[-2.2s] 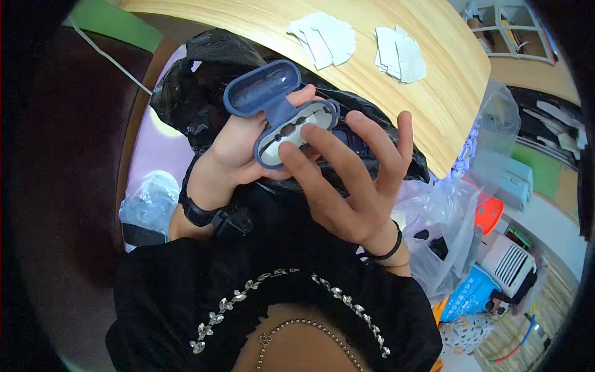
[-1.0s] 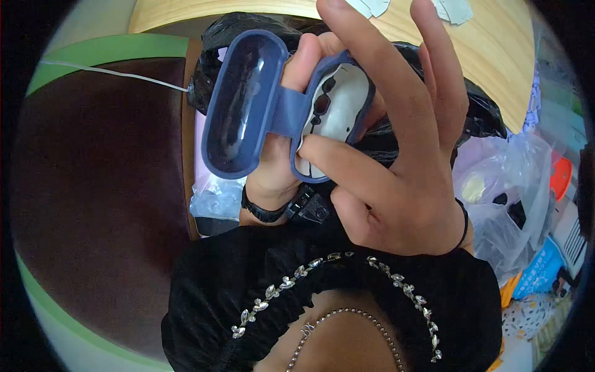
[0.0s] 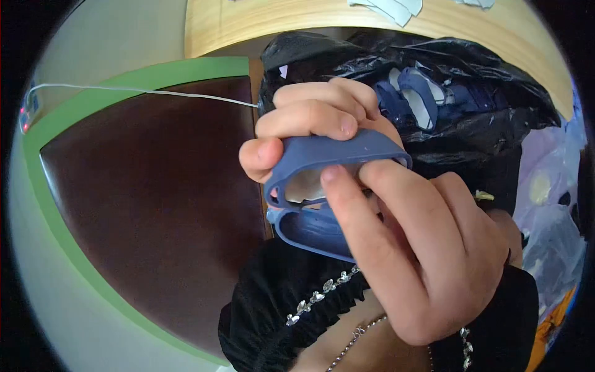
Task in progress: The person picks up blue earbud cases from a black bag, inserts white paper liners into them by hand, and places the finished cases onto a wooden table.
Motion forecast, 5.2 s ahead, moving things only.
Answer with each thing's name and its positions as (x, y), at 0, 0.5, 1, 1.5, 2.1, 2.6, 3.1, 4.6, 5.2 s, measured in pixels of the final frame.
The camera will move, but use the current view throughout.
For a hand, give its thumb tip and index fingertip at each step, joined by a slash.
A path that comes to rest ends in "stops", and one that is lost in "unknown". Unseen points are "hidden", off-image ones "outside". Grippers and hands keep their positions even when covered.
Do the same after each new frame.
blue earbud case: (330, 181) (326, 178) (402, 120) (413, 105) (413, 105) (413, 105) hidden hidden hidden
blue earbud case: hidden hidden hidden hidden outside outside (407, 37) (393, 39) (345, 42)
black plastic bag: (409, 102) (409, 102) (410, 91) (394, 106) (387, 93) stops
white paper liner: hidden hidden hidden hidden outside outside (478, 41) (406, 59) (358, 61)
left hand: (289, 210)/(263, 148) (285, 219)/(252, 144) (377, 112)/(360, 89) (326, 164)/(312, 84) outside outside (438, 79)/outside (405, 75)/(384, 20) (367, 76)/(324, 42)
right hand: (379, 210)/(346, 179) (359, 202)/(322, 168) (440, 124)/(413, 91) (472, 103)/(468, 94) outside outside (518, 80)/(504, 51) (418, 96)/(413, 61) (392, 28)/(370, 14)

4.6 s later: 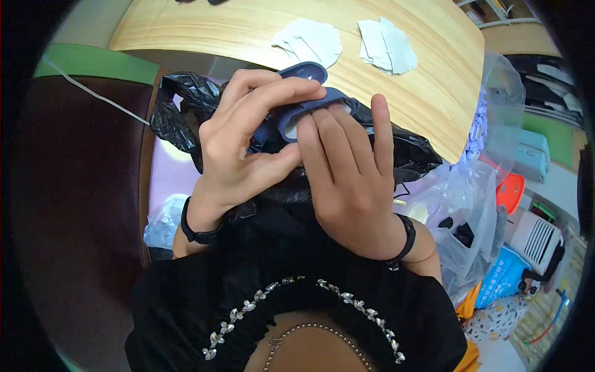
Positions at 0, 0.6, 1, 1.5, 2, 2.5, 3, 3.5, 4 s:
blue earbud case: (307, 100) (258, 90) (238, 105) (285, 94) (292, 84) (305, 78) (306, 124) (302, 135) (311, 138)
black plastic bag: (284, 149) (284, 149) (284, 149) (284, 149) (284, 149) (284, 149) (284, 149) (284, 149) (287, 137)
white paper liner: (311, 121) (263, 112) hidden hidden hidden hidden hidden hidden hidden
white paper liner: hidden hidden (311, 40) (319, 42) (321, 43) (327, 44) (329, 140) (300, 141) hidden
left hand: (305, 135)/(308, 83) (267, 128)/(238, 85) (209, 110)/(220, 73) (263, 58)/(303, 52) (277, 51)/(312, 49) (297, 47)/(321, 46) (331, 76)/(388, 95) (313, 85)/(359, 107) (259, 144)/(264, 111)
right hand: (312, 156)/(318, 125) (311, 91)/(297, 75) (313, 43)/(323, 35) (321, 40)/(323, 36) (326, 41)/(332, 43) (330, 40)/(336, 38) (343, 173)/(328, 154) (321, 165)/(324, 139) (327, 156)/(318, 134)

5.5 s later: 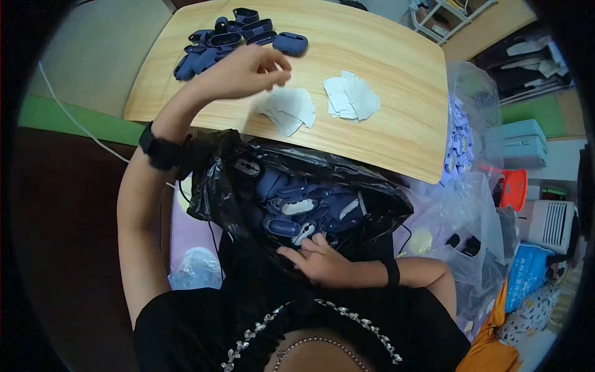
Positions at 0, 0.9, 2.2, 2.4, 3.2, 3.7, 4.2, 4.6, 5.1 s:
blue earbud case: (290, 44) (291, 52) (275, 164) (286, 163) (266, 154) (260, 190) (269, 184) (250, 155) (288, 188)
black plastic bag: (297, 200) (284, 206) stops
white paper liner: (363, 96) (353, 90) (289, 190) (291, 190) (267, 172) hidden hidden hidden hidden
white paper liner: hidden hidden hidden hidden hidden (290, 104) (302, 110) (274, 187) (323, 202)
left hand: (290, 81)/(286, 68) (297, 67)/(273, 45) (297, 199)/(272, 164) (302, 195)/(276, 143) (275, 178)/(256, 150) (227, 190)/(260, 169) (233, 169)/(274, 166) (225, 163)/(251, 149) (251, 172)/(290, 184)
right hand: (302, 266)/(285, 252) (355, 101)/(360, 96) (305, 214)/(289, 199) (306, 212)/(292, 193) (297, 198)/(270, 181) (292, 111)/(296, 103) (298, 104)/(303, 100) (295, 197)/(292, 188) (310, 228)/(293, 218)

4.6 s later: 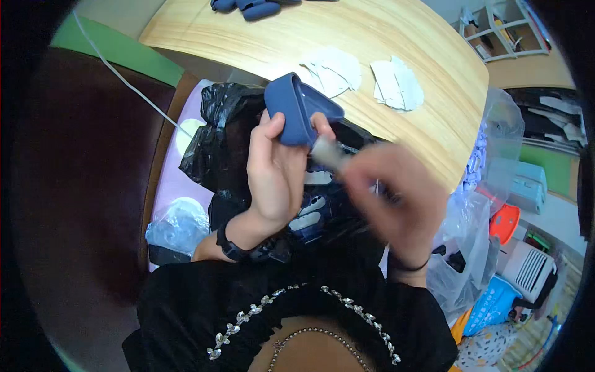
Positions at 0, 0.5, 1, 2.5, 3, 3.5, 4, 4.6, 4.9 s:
blue earbud case: (297, 108) (338, 159) (334, 156) hidden hidden hidden hidden hidden hidden
blue earbud case: hidden hidden hidden outside (259, 100) (345, 185) (340, 168) (340, 156) (338, 155)
white paper liner: (329, 154) (396, 190) (338, 167) hidden hidden hidden hidden hidden hidden
white paper liner: hidden (301, 213) (294, 206) (406, 180) (474, 120) (390, 182) (352, 174) (342, 162) (336, 159)
left hand: (269, 108)/(303, 102) (299, 128)/(348, 156) (316, 130)/(314, 176) (253, 3)/outside (241, 84)/(346, 99) (368, 192)/(376, 138) (352, 178)/(359, 142) (348, 168)/(349, 126) (342, 163)/(344, 122)
right hand: (349, 173)/(352, 162) (363, 214)/(359, 201) (348, 200)/(334, 170) (415, 161)/(393, 137) (496, 136)/(496, 124) (386, 210)/(393, 200) (338, 205)/(339, 182) (336, 194)/(323, 168) (336, 193)/(322, 165)

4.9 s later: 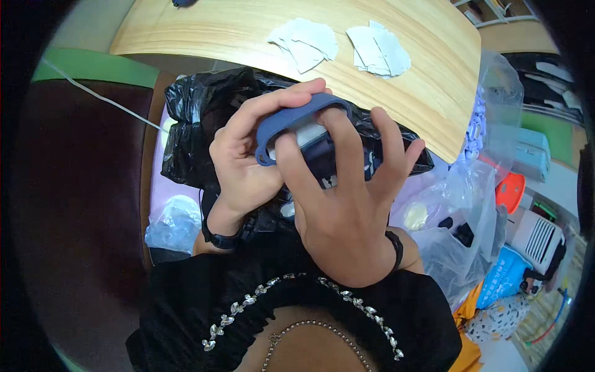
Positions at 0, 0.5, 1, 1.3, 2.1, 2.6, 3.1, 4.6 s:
blue earbud case: (303, 130) (311, 165) (287, 136) (281, 129) (282, 123) (301, 130) (295, 129) hidden
white paper liner: (305, 136) (314, 148) (293, 148) (287, 139) hidden hidden hidden hidden
white paper liner: hidden (388, 43) (390, 51) (406, 52) (306, 150) (302, 160) (297, 156) hidden
white paper liner: hidden hidden hidden hidden (283, 204) (282, 204) (281, 202) (329, 185)
left hand: (311, 139)/(304, 91) (319, 169)/(309, 105) (273, 131)/(346, 120) (266, 125)/(337, 108) (259, 106)/(315, 99) (272, 111)/(314, 118) (269, 109)/(315, 113) outside
right hand: (311, 174)/(287, 145) (386, 56)/(398, 48) (391, 51)/(396, 46) (414, 45)/(417, 43) (332, 189)/(312, 173) (321, 191)/(306, 169) (309, 180)/(297, 163) (338, 181)/(324, 151)

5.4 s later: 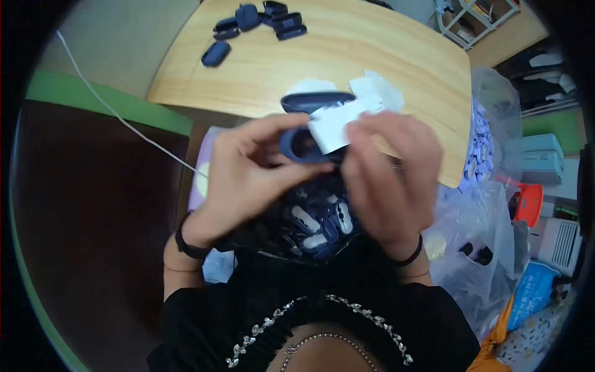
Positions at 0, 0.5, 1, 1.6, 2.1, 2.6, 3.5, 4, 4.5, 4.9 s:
blue earbud case: (311, 128) (311, 153) (297, 154) (273, 172) (278, 179) (278, 179) (292, 174) (317, 200) (310, 196) (310, 196)
blue earbud case: (216, 54) (216, 54) (216, 54) (216, 54) (216, 54) (216, 54) (217, 51) (218, 49) (196, 58) (234, 152)
white paper liner: (342, 123) (318, 169) (306, 167) (279, 189) hidden hidden hidden hidden hidden hidden
white paper liner: hidden hidden hidden hidden (316, 98) (340, 65) (284, 189) hidden hidden hidden
left hand: (321, 164)/(310, 114) (311, 184)/(299, 151) (299, 182)/(286, 153) (280, 200)/(264, 163) (238, 193)/(273, 164) (232, 164)/(272, 169) (275, 149)/(308, 153) (220, 51)/(204, 51) (190, 44)/(187, 54) (192, 186)/(204, 139)
right hand: (364, 148)/(361, 130) (324, 194)/(311, 179) (307, 192)/(292, 179) (324, 99)/(329, 86) (316, 100)/(321, 96) (351, 68)/(350, 63) (295, 206)/(291, 183) (333, 221)/(328, 212) (366, 102)/(374, 90) (362, 101)/(371, 97)

